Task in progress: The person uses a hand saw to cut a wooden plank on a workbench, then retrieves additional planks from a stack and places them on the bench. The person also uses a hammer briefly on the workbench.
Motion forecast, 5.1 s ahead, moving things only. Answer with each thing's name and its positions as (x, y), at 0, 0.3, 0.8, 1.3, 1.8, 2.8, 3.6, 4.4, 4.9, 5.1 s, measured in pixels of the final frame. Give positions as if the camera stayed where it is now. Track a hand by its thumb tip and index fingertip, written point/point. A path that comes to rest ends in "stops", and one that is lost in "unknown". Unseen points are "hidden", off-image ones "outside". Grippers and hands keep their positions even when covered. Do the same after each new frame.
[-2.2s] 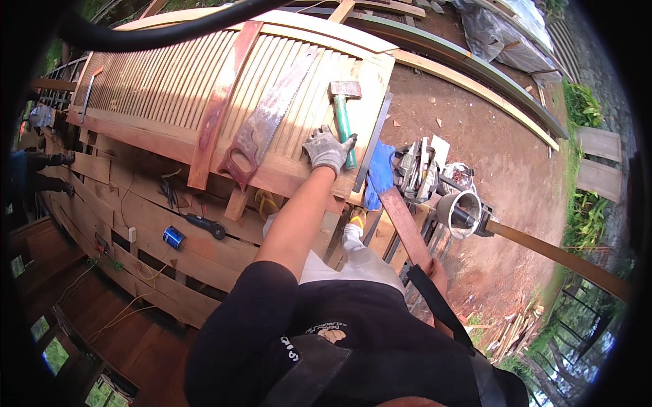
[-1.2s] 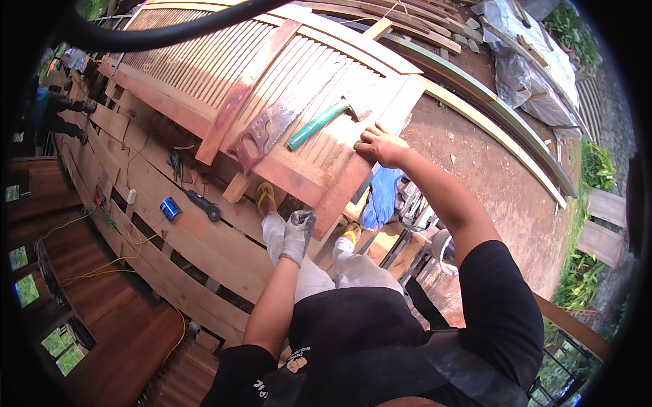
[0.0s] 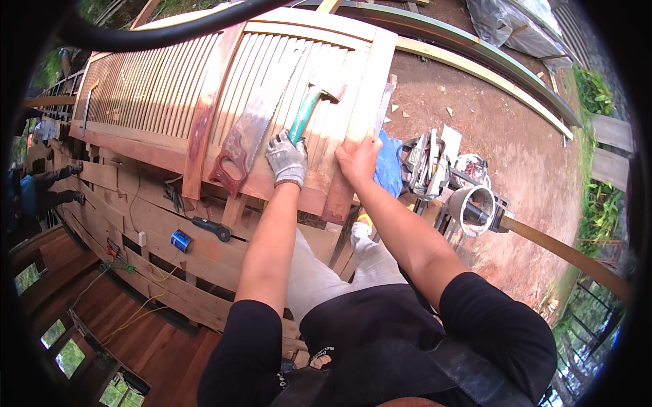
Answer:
reddish-brown wooden plank: (362, 124) (363, 127) (361, 122) (365, 121) (376, 124) (398, 132) (391, 139) (356, 112) (360, 100) (362, 98)
left hand: (299, 139)/(283, 130) (288, 145)/(274, 137) (322, 213)/(322, 212) (327, 224)/(327, 221) (334, 235)/(335, 230) (342, 229)/(343, 220) (326, 236)/(328, 233) (365, 107)/(351, 75) (366, 119)/(351, 85) (367, 126)/(352, 91)
right hand: (339, 148)/(366, 136) (341, 146)/(370, 127) (339, 148)/(368, 134) (380, 82)/(396, 67) (397, 28)/(397, 28) (407, 11)/(408, 10) (405, 28)/(410, 24) (405, 295)/(404, 294) (387, 112)/(392, 112) (373, 97)/(378, 104)

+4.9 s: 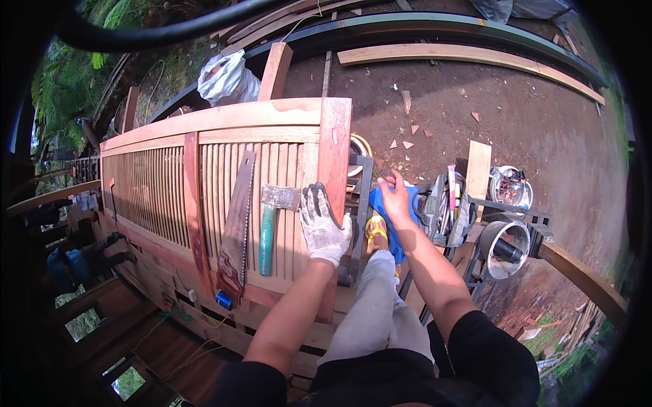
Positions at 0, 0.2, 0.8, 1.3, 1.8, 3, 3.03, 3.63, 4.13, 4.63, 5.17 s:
reddish-brown wooden plank: (332, 198) (334, 192) (358, 197) (354, 183) (388, 275) (306, 299) (299, 305) (263, 388) (301, 398) (277, 399) (477, 287)
reddish wooden plank with dark stain: (195, 214) (195, 214) (195, 214) (195, 214) (195, 214) (208, 284) (208, 291) (223, 340) (262, 354) (232, 333) (264, 333)
left hand: (345, 216)/(315, 186) (347, 224)/(318, 192) (359, 232)/(331, 200) (361, 201)/(332, 170) (378, 292)/(368, 239) (238, 320)/(236, 313) (244, 326)/(241, 319) (283, 382)/(270, 365) (291, 396)/(278, 372) (299, 377)/(285, 361) (288, 364)/(284, 360)
right hand: (380, 182)/(389, 175) (364, 164)/(375, 164) (369, 172)/(380, 175) (379, 149)/(381, 149) (406, 313)/(409, 271) (328, 334)/(331, 309) (321, 336)/(323, 308) (287, 399)/(283, 381) outside/(286, 401) (299, 406)/(304, 389) (469, 324)/(486, 302)

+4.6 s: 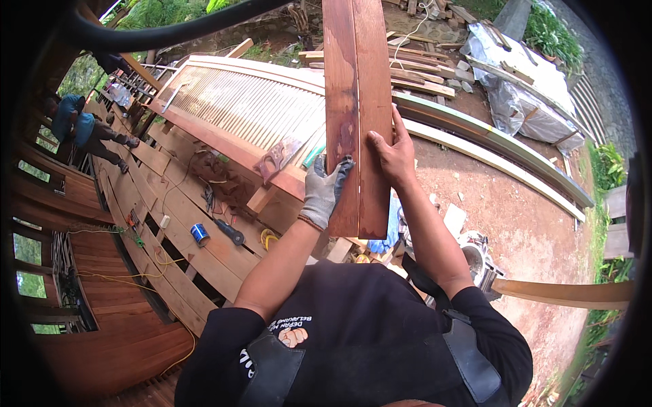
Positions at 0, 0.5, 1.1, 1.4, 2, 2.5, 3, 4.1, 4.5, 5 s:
reddish-brown wooden plank: (375, 107) (447, 205) (367, 383) (366, 377) (362, 382) (365, 386) (386, 383) outside outside outside
reddish wooden plank with dark stain: (342, 107) (316, 152) (372, 196) (392, 225) (410, 276) (452, 306) (472, 339) (487, 382) (488, 400) (500, 404)
left hand: (347, 162)/(340, 154) (312, 195)/(310, 193) (342, 220)/(334, 225) (361, 244)/(351, 245) (384, 281)/(385, 270) (441, 306)/(440, 297) (475, 333)/(474, 325) (491, 382)/(494, 375) (497, 396)/(499, 391) (511, 400)/(512, 397)
right hand: (369, 132)/(390, 105) (441, 239)/(453, 227) (364, 379)/(367, 385) (363, 377)/(367, 378) (353, 382)/(348, 387) (364, 383)/(351, 383) (391, 378)/(381, 376) outside outside outside

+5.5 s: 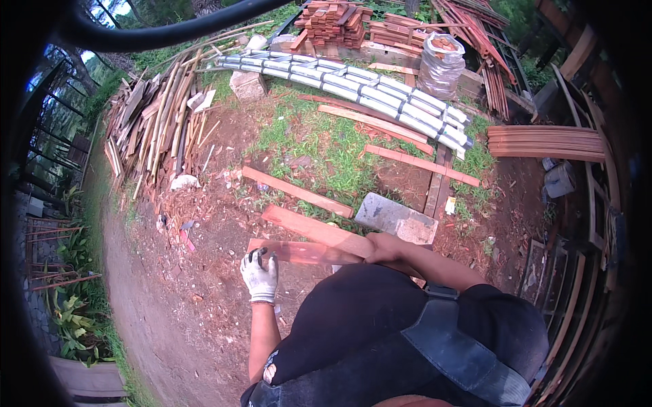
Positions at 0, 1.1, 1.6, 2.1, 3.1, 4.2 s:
reddish-brown wooden plank: (341, 239) (266, 94) (286, 57) (330, 63) (376, 64) (416, 44)
reddish wooden plank with dark stain: (316, 253) (258, 98) (281, 59) (326, 63) (376, 65) (414, 44)
left hand: (273, 258)/(266, 253) (244, 89)/(259, 93) (275, 46)/(287, 54) (315, 47)/(316, 53) (347, 36)/(344, 37) (346, 21)/(346, 23)
right hand: (367, 263)/(370, 244) (279, 119)/(289, 114) (297, 73)/(304, 72) (314, 71)/(325, 76) (354, 64)/(360, 70) (415, 39)/(416, 48)

